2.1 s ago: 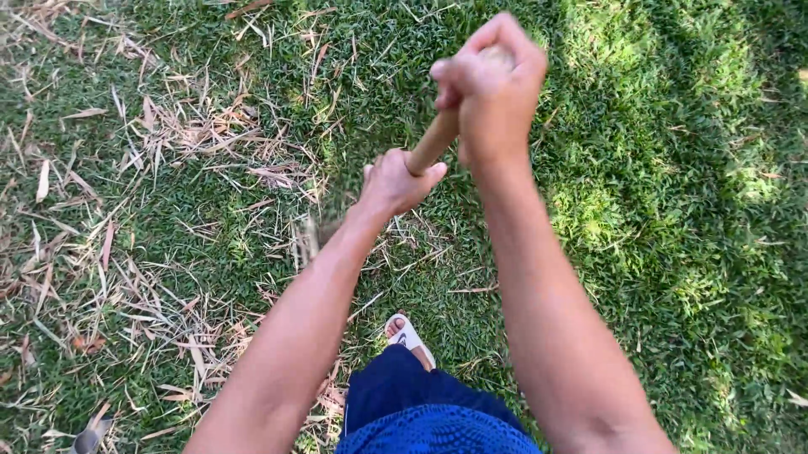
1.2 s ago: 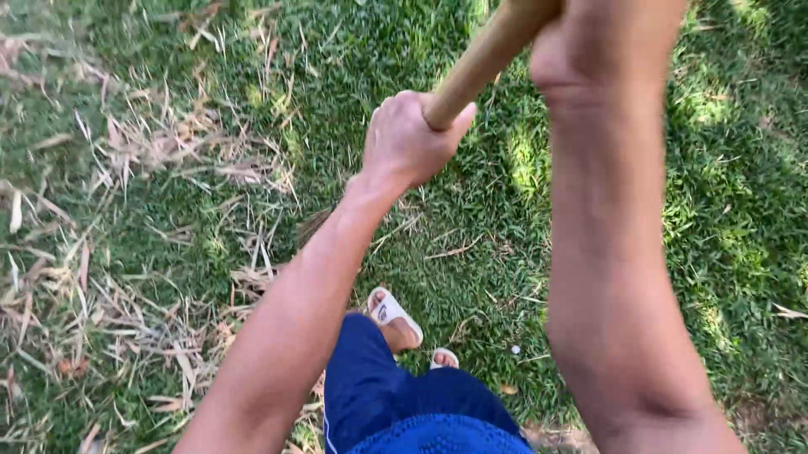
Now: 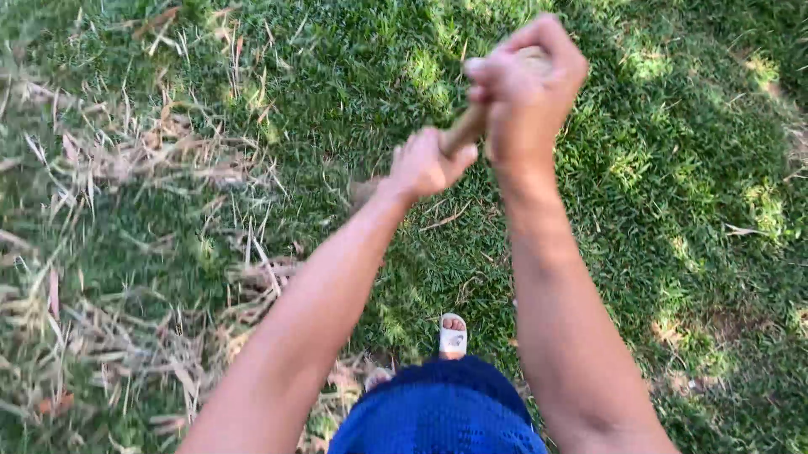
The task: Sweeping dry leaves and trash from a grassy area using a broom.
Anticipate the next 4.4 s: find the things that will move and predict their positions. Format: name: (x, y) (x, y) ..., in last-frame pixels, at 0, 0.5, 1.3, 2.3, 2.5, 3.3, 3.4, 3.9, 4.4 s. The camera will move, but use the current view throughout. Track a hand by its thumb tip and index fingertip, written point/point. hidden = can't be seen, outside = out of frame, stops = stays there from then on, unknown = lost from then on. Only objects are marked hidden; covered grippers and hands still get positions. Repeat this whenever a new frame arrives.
wooden-handled broom: (457, 136) (486, 118) (429, 159) (348, 190) (331, 218) (289, 297) (286, 308) (294, 255) (314, 307)
left hand: (477, 144)/(461, 148) (510, 129)/(480, 138) (454, 160)/(440, 162) (385, 208)/(369, 210) (367, 220)/(351, 216) (330, 285)/(325, 282) (327, 293)/(321, 291) (330, 242)/(325, 237) (345, 287)/(337, 283)
right hand: (495, 54)/(513, 60) (508, 84)/(531, 91) (464, 117)/(482, 122) (318, 121)/(346, 131) (275, 137)/(311, 144) (207, 251)/(247, 257) (220, 255)/(258, 264) (284, 294)/(307, 284) (454, 325)/(417, 284)

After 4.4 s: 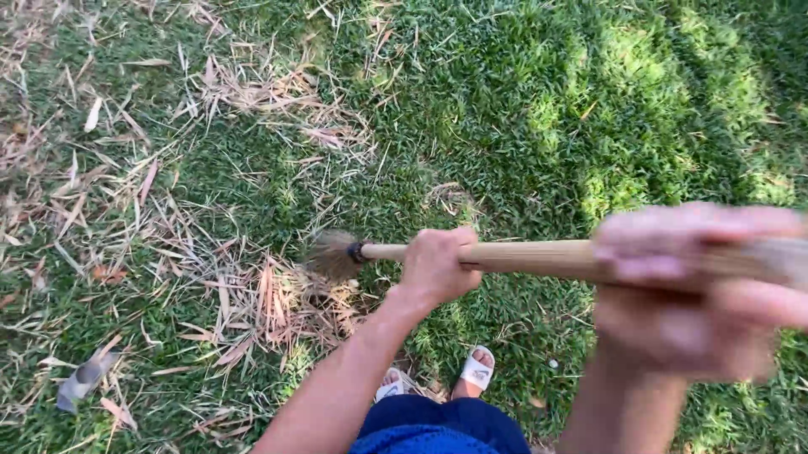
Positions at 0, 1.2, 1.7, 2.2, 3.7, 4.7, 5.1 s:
wooden-handled broom: (482, 256) (396, 231) (410, 281) (368, 225) (494, 252) (617, 272) (594, 284)
left hand: (473, 257)/(469, 251) (416, 228)/(411, 224) (413, 290)/(409, 290) (388, 228)/(389, 224) (497, 267)/(492, 263) (607, 267)/(609, 257) (582, 282)/(584, 278)
right hand: (754, 290)/(697, 251) (463, 286)/(477, 282) (518, 212)/(519, 233) (386, 245)/(398, 248) (674, 182)/(639, 211) outside (788, 253)/(765, 294)

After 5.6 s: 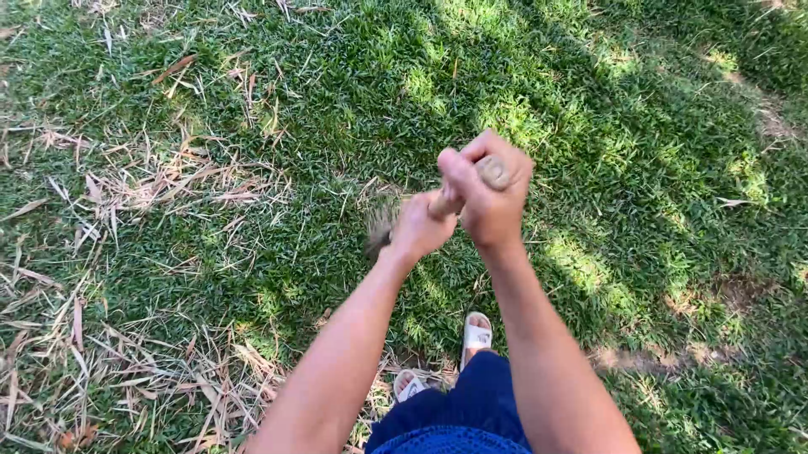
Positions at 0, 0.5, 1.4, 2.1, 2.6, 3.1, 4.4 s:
wooden-handled broom: (438, 207) (437, 241) (512, 410) (450, 429) outside outside (540, 438)
left hand: (452, 211)/(450, 206) (447, 240)/(438, 219) (501, 356)/(493, 342) (440, 391)/(438, 382) (403, 436)/(389, 425) (394, 400)/(385, 387) (524, 420)/(500, 402)
right hand: (446, 162)/(457, 180) (391, 240)/(417, 245) outside outside/(594, 452) outside outside (693, 344)/(682, 374)

